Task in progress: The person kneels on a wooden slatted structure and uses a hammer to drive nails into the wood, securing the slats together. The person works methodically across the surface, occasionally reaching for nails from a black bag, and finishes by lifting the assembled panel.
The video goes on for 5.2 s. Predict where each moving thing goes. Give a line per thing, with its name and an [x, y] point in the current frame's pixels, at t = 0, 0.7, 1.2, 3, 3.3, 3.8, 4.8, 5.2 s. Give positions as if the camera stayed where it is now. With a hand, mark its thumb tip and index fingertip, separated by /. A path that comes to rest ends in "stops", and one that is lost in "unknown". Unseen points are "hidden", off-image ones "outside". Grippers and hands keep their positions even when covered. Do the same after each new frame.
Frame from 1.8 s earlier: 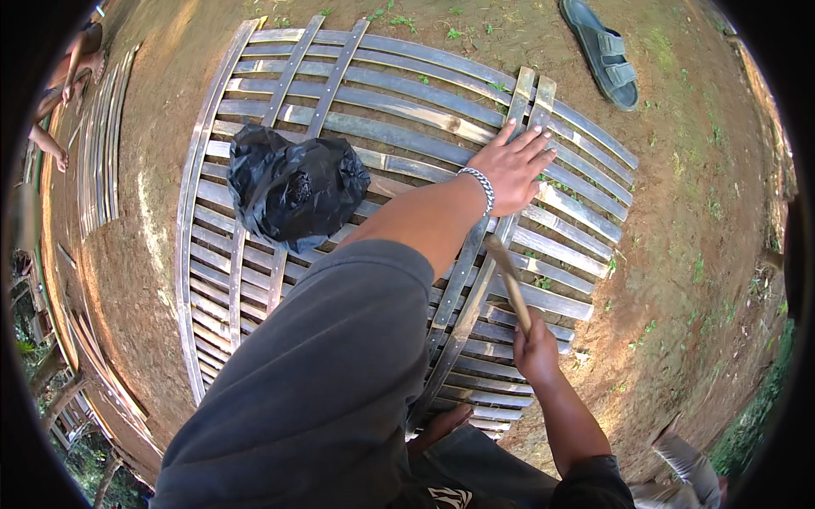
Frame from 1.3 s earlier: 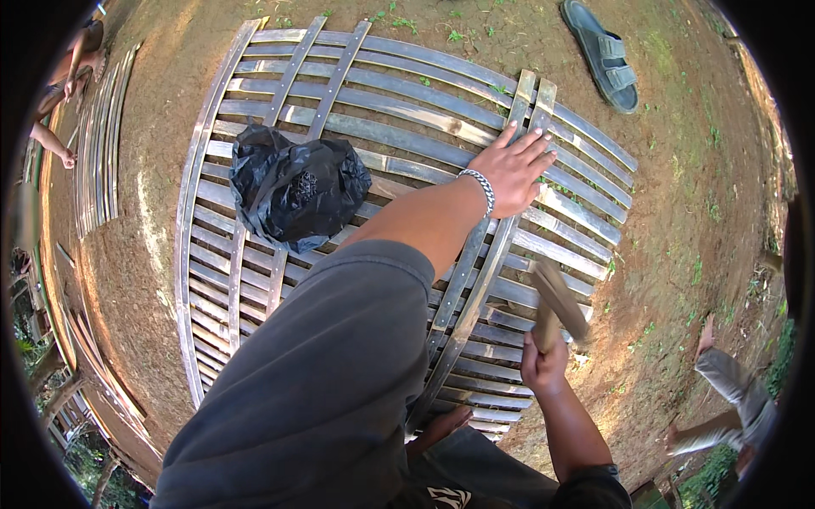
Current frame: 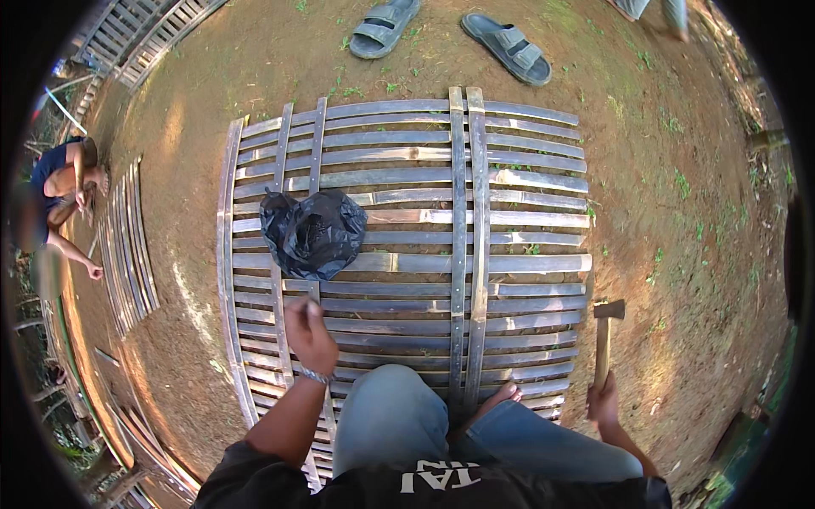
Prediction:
hatchet with wooden handle: [604, 336] [578, 357] [582, 358] [583, 357] [589, 346] [497, 217] [491, 203] [499, 203]
left hand: [315, 308]/[310, 296] [312, 243]/[311, 231] [315, 239]/[315, 230] [469, 191]/[465, 190] [464, 189]/[459, 188] [459, 190]/[456, 190] stops
right hand: [592, 385]/[598, 377] [581, 407]/[587, 391] [582, 407]/[590, 395] [581, 400]/[587, 387] [588, 390]/[594, 372] [516, 276]/[520, 252] [513, 257]/[514, 231] [513, 256]/[514, 229]

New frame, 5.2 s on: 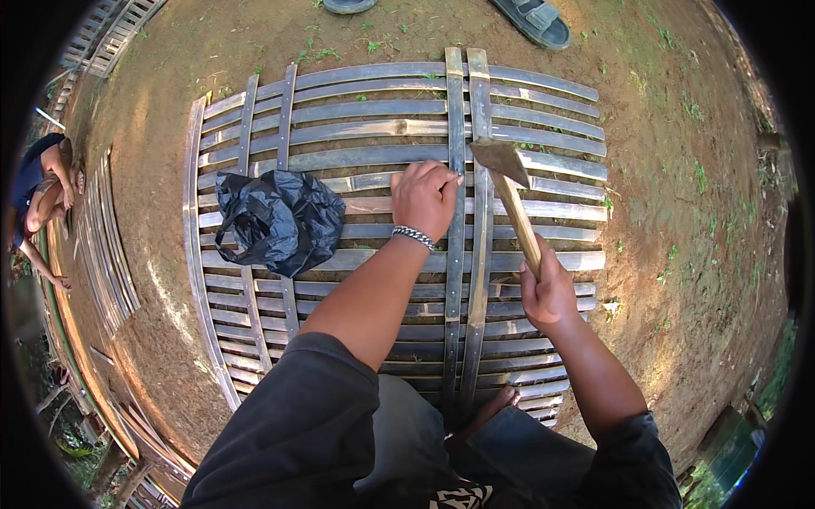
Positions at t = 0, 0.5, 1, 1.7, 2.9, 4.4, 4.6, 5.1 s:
hatchet with wooden handle: [511, 200] [502, 194] [541, 199] [494, 200] [497, 201] [505, 191] [551, 217] [500, 196]
left hand: [455, 182]/[451, 183] [454, 183]/[450, 182] [482, 102]/[479, 74] [497, 112]/[505, 86] stops
right hand: [525, 270]/[528, 235] [526, 272]/[531, 239] [548, 282]/[556, 251] [529, 257]/[528, 228] [521, 253]/[526, 223] [523, 246]/[525, 218] [525, 251]/[529, 225] [522, 249]/[522, 230]

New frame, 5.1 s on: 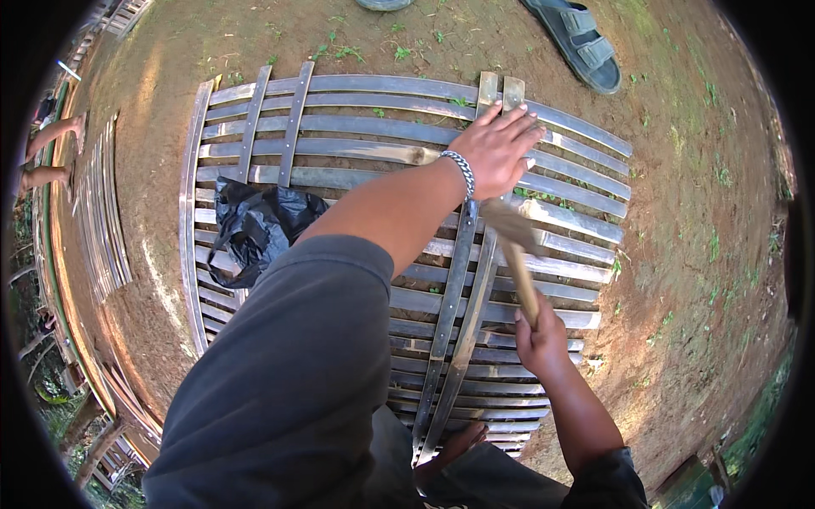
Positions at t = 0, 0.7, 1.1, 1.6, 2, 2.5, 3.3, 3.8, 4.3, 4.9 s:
hatchet with wooden handle: [514, 255] [535, 243] [550, 269] [598, 389] [582, 402] [570, 411] [565, 414] [528, 369] [508, 359] [569, 339]
small metal nail: hidden hidden hidden hidden hidden hidden hidden [427, 443] [440, 428] [462, 330]
right hand: [523, 315]/[528, 297] [528, 312]/[538, 286] [541, 344]/[555, 318] [573, 438]/[584, 423] [562, 452]/[576, 434] [551, 463]/[568, 441] [547, 468]/[565, 445] [472, 454]/[492, 432] [436, 432]/[461, 413] [492, 396]/[515, 382]

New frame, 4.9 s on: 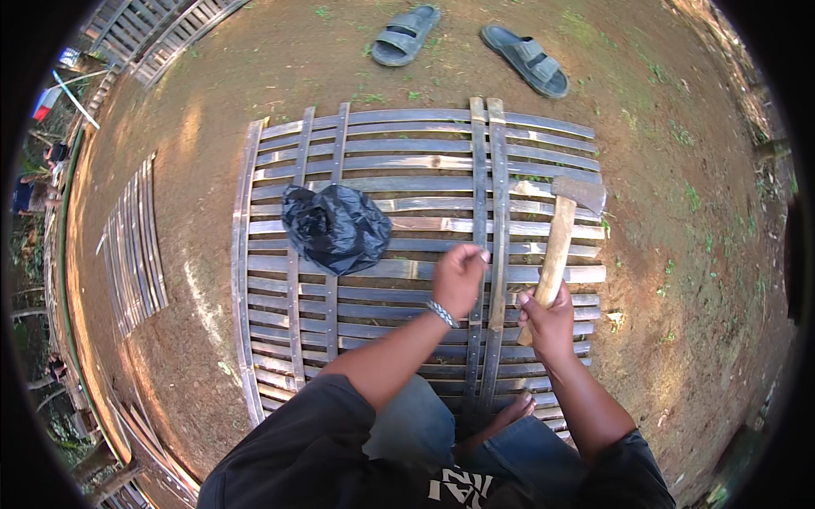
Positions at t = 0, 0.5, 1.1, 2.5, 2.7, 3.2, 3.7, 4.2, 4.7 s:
hatchet with wooden handle: [560, 233] [531, 226] [510, 191] [507, 186] [502, 189] [501, 192] [540, 183] [519, 184] [501, 188]
small metal nail: [486, 255] [482, 174] [479, 169] [479, 167] [478, 166] [477, 166] [481, 165] hidden hidden
left hand: [487, 254]/[484, 255] [481, 175]/[476, 175] [477, 172]/[474, 171] [475, 168]/[474, 169] [473, 169]/[473, 168] [474, 169]/[474, 170] [479, 109]/[476, 92] [498, 124]/[503, 103] [495, 123]/[500, 103]
right hand: [522, 296]/[536, 283] [509, 296]/[518, 284] [516, 247]/[521, 227] [528, 233]/[528, 210] [527, 234]/[526, 212] [524, 235]/[524, 214] [553, 235]/[556, 214] [533, 224]/[533, 201] [532, 229]/[530, 207]

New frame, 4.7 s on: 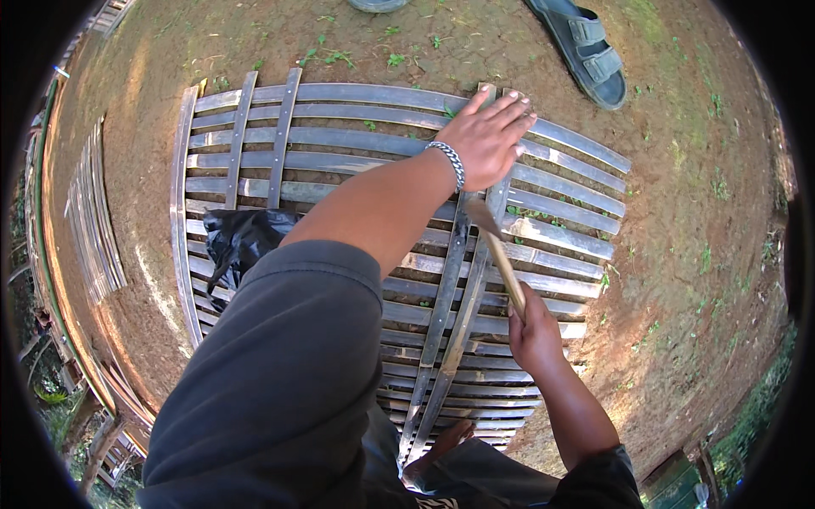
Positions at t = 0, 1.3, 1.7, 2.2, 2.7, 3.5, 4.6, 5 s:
hatchet with wooden handle: [494, 244] [483, 250] [490, 258] [558, 230] [563, 232] [555, 226] [493, 262] [501, 268]
right hand: [515, 316]/[523, 287] [507, 314]/[515, 287] [506, 316]/[514, 288] [508, 302]/[522, 290] [498, 279]/[519, 271] [491, 281]/[514, 266] [504, 332]/[515, 307] [502, 332]/[511, 307]

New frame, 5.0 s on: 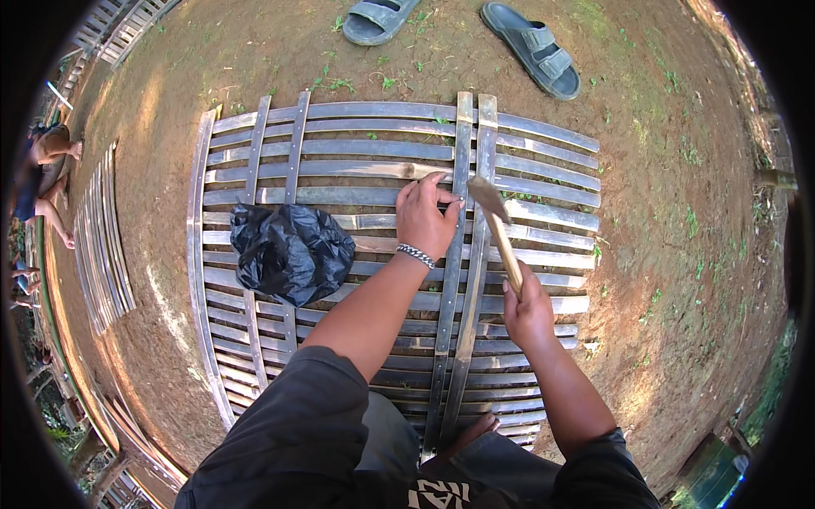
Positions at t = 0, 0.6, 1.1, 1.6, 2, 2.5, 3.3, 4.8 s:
hatchet with wooden handle: [497, 228] [521, 225] [490, 221] [513, 217] [538, 228] [483, 226] [518, 229] [525, 266]
left hand: [456, 204]/[442, 177] [484, 135]/[484, 101] [485, 143]/[493, 115] [484, 143]/[492, 116] [480, 139]/[488, 111] [482, 139]/[489, 112] [479, 142]/[485, 115] [311, 266]/[304, 251]
right hand: [509, 287]/[512, 261] [523, 292]/[533, 266] [517, 274]/[518, 246] [524, 271]/[527, 243] [522, 272]/[526, 246] [510, 277]/[512, 252] [512, 277]/[516, 255] [485, 319]/[493, 310]

